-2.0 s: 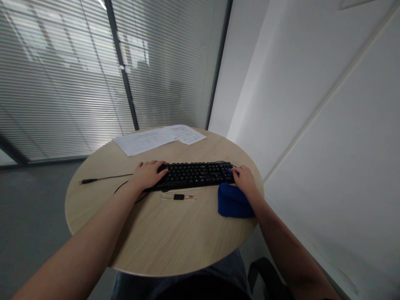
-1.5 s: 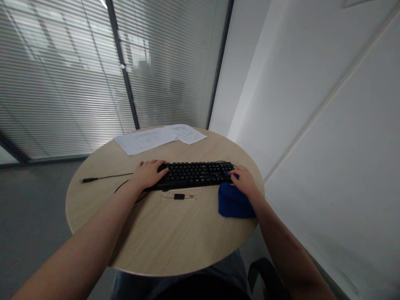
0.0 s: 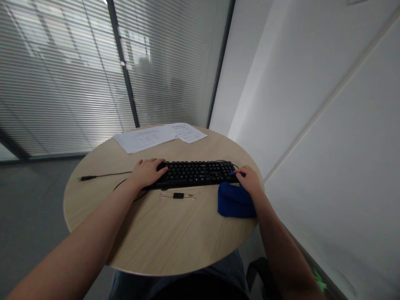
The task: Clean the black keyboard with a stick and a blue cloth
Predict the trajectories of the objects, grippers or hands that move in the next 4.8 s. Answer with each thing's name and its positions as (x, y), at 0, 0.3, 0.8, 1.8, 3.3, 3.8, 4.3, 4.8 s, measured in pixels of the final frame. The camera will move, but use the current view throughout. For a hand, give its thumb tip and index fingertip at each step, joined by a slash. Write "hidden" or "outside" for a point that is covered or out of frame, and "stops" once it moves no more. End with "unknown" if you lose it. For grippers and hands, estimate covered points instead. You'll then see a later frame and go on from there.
right hand: (238, 173)/(234, 173) (236, 174)/(233, 175) (236, 174)/(232, 174) (236, 174)/(233, 174) (233, 178)/(232, 171) (227, 179)/(233, 160) (237, 178)/(240, 158) (239, 177)/(240, 161)

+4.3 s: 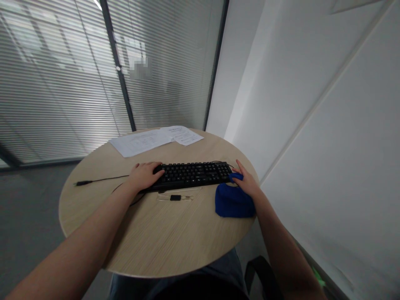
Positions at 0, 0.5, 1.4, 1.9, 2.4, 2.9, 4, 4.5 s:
right hand: (233, 179)/(237, 160) (236, 178)/(236, 162) (223, 180)/(228, 162) (234, 179)/(232, 165) (234, 172)/(234, 171) (218, 166)/(216, 166) (225, 172)/(219, 175) (227, 170)/(222, 167)

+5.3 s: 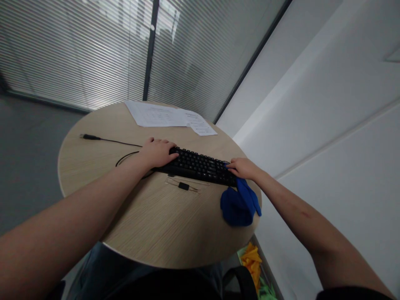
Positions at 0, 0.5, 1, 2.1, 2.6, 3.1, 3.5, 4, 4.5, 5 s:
blue cloth: (240, 205) (241, 205) (240, 205) (240, 204) (236, 206) (237, 207) (234, 207) (234, 206) (231, 203) (232, 203)
left hand: (178, 154)/(176, 147) (179, 154)/(176, 147) (179, 154)/(176, 147) (178, 154)/(176, 148) (178, 153)/(176, 147) (178, 153)/(175, 146) (177, 153)/(175, 146) (177, 153)/(175, 146) (176, 150)/(174, 144) (161, 135)/(162, 137)
right hand: (230, 170)/(227, 169) (232, 179)/(231, 181) (235, 187)/(233, 188) (251, 173)/(249, 175) (241, 174)/(236, 175) (245, 186)/(239, 185) (245, 190)/(239, 186) (239, 175)/(233, 172) (250, 170)/(246, 165) (252, 164)/(248, 166)

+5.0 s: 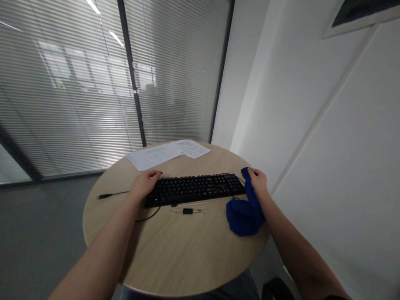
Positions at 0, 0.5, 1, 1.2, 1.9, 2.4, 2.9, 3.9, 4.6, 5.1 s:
left hand: (159, 173)/(161, 174) (166, 178)/(166, 177) (168, 180)/(169, 178) (167, 180)/(168, 178) (168, 180)/(168, 178) (168, 181)/(169, 179) (168, 181)/(169, 179) (172, 182)/(169, 175) (173, 184)/(171, 177) (173, 184)/(172, 178)
right hand: (249, 168)/(247, 171) (216, 173)/(215, 174) (218, 176)/(215, 176) (220, 174)/(218, 174) (225, 172)/(224, 173) (222, 174)/(221, 174) (218, 175)/(218, 177) (222, 173)/(221, 176) (219, 178)/(217, 177) (222, 177)/(223, 178)

